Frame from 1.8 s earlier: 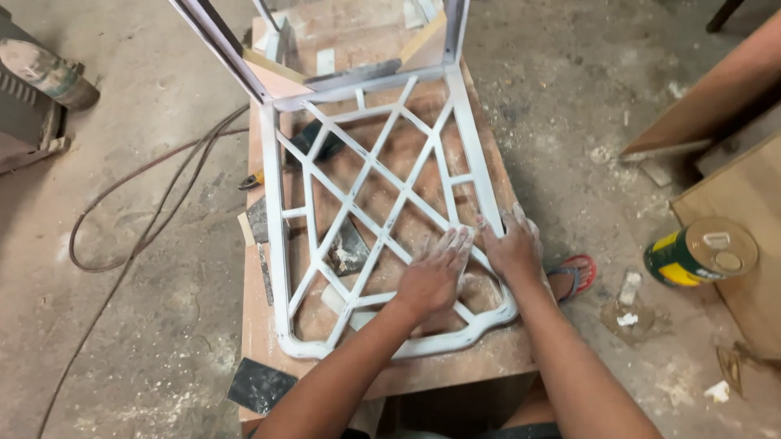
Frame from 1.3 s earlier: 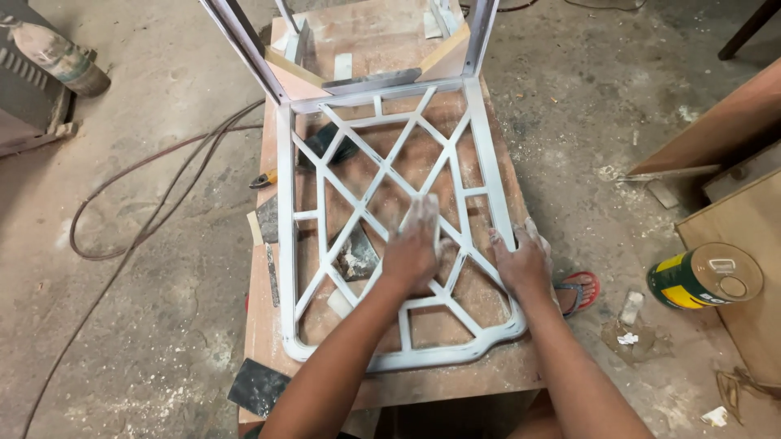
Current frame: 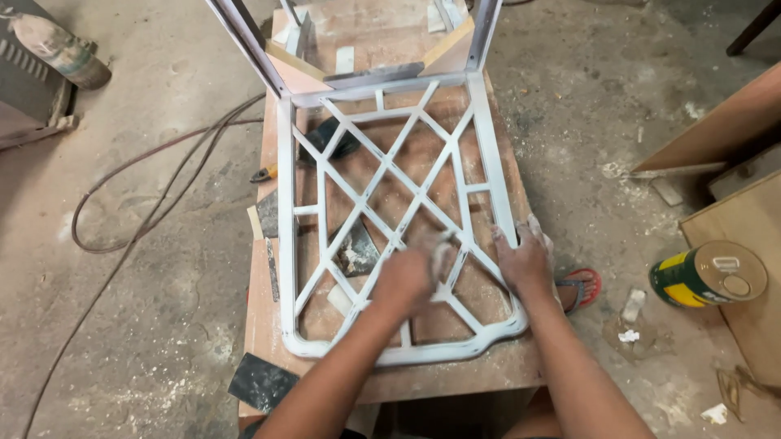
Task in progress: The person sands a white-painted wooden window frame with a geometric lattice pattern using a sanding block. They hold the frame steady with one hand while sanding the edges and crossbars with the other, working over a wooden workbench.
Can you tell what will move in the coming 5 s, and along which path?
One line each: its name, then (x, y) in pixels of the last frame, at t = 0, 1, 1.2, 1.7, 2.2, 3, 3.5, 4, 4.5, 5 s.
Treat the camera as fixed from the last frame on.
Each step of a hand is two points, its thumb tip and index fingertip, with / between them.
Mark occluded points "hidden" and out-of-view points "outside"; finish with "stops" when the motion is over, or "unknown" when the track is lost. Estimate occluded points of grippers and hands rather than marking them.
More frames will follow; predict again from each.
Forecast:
small whitish sanding block: (438, 255) (423, 214) (417, 214) (421, 209) (419, 205) (408, 204) stops
left hand: (453, 258)/(449, 248) (432, 206)/(415, 197) (420, 208)/(404, 194) (431, 218)/(411, 196) (428, 215)/(413, 195) (413, 210)/(400, 188) (408, 228)/(418, 219) (414, 230)/(422, 215) (411, 226)/(422, 208) (411, 224)/(421, 212)

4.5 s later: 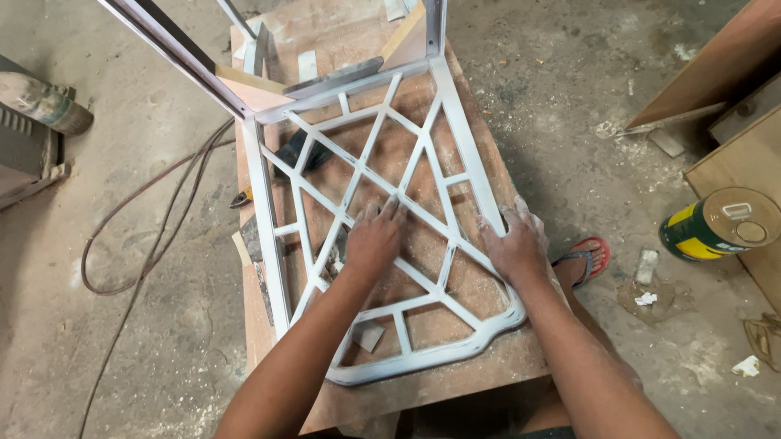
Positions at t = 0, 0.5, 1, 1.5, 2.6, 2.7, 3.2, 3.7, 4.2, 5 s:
small whitish sanding block: (390, 210) (391, 209) (382, 224) (383, 221) (340, 253) (350, 242) (386, 231) (368, 233) (374, 234) (384, 238)
left hand: (395, 229)/(404, 209) (395, 227)/(404, 213) (379, 240)/(381, 244) (379, 235)/(382, 230) (344, 253)/(335, 251) (362, 252)/(351, 248) (382, 247)/(378, 244) (365, 243)/(360, 235) (403, 233)/(403, 236) (389, 249)/(379, 249)

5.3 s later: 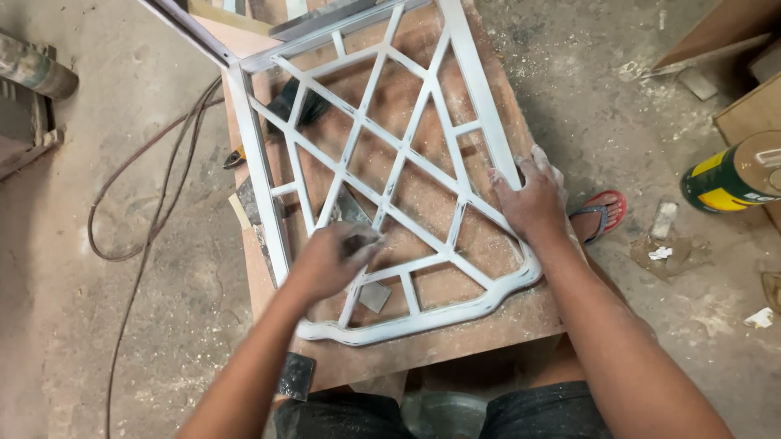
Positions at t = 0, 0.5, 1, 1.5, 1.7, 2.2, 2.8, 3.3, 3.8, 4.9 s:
small whitish sanding block: (361, 244) (447, 260) (427, 350) (431, 363) (489, 316) (453, 260) (436, 267) (454, 229) (465, 262) (513, 238)
left hand: (377, 257)/(379, 245) (444, 231)/(436, 228) (428, 328)/(445, 320) (429, 354)/(439, 352) (413, 328)/(408, 298) (350, 247)/(342, 230) stops
right hand: (493, 175)/(516, 160) (491, 175)/(513, 161) (499, 181)/(519, 162) (435, 373)/(432, 356) (486, 334)/(474, 331) (464, 274)/(460, 264) (449, 272)/(430, 279) (457, 265)/(447, 260) (469, 294)/(454, 268) (508, 268)/(516, 254)

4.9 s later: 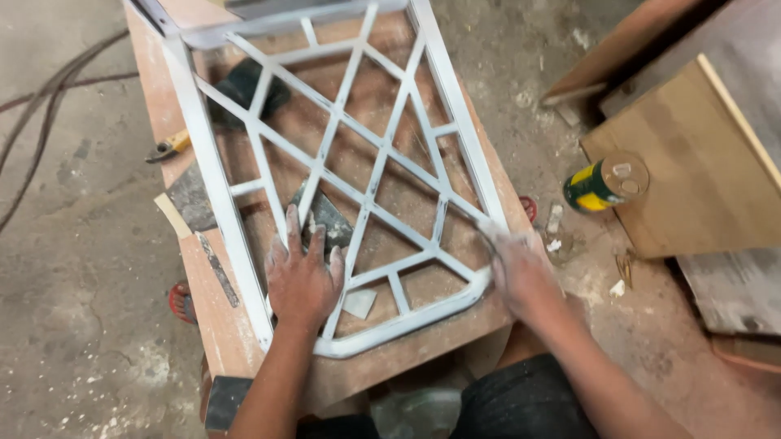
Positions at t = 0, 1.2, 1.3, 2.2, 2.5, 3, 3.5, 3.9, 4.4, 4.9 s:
small whitish sanding block: (492, 234) (490, 235) (487, 228) (488, 237) (483, 227) (448, 208) (480, 223) (481, 220) (470, 216) (470, 202)
right hand: (491, 262)/(492, 249) (488, 264)/(488, 244) (482, 253)/(482, 236) (486, 268)/(484, 245) (483, 257)/(479, 236) (459, 234)/(446, 217) (485, 253)/(475, 240) (481, 255)/(473, 239) (465, 252)/(460, 227) (466, 233)/(462, 220)

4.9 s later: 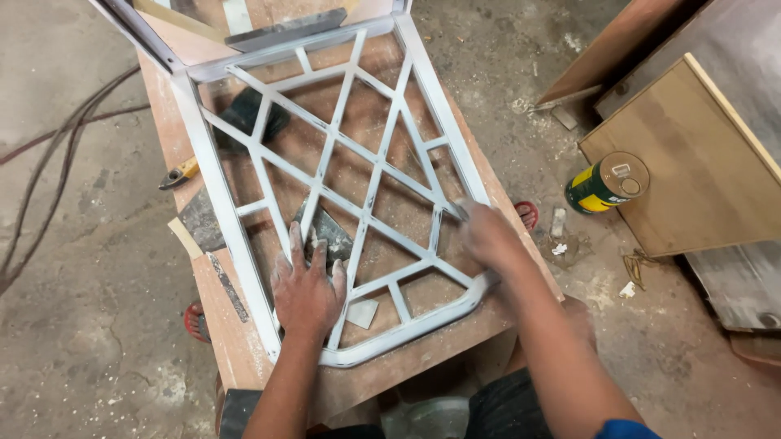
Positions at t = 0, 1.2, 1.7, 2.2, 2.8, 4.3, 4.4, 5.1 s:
small whitish sanding block: (463, 210) (436, 159) (480, 219) (482, 212) (474, 234) (471, 191) (474, 176) (456, 198)
right hand: (460, 239)/(456, 228) (438, 168)/(433, 156) (490, 240)/(487, 241) (493, 219)/(492, 209) (491, 241)/(486, 233) (477, 207)/(474, 189) (474, 193)/(483, 179) (457, 222)/(460, 205)

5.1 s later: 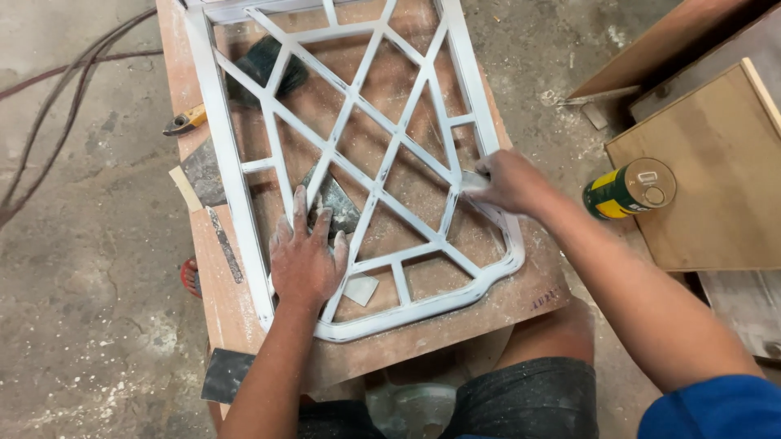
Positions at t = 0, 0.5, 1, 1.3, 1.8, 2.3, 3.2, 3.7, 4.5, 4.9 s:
small whitish sanding block: (475, 183) (501, 173) (504, 172) (453, 185) (448, 205) (438, 181) (426, 161) (426, 162) (542, 275) (552, 276)
right hand: (473, 208)/(478, 191) (479, 182)/(498, 175) (489, 178)/(498, 180) (459, 209)/(460, 192) (468, 228)/(462, 222) (460, 188)/(439, 192) (442, 184)/(420, 170) (430, 191)/(420, 170) (537, 282)/(538, 266) (563, 283)/(572, 257)

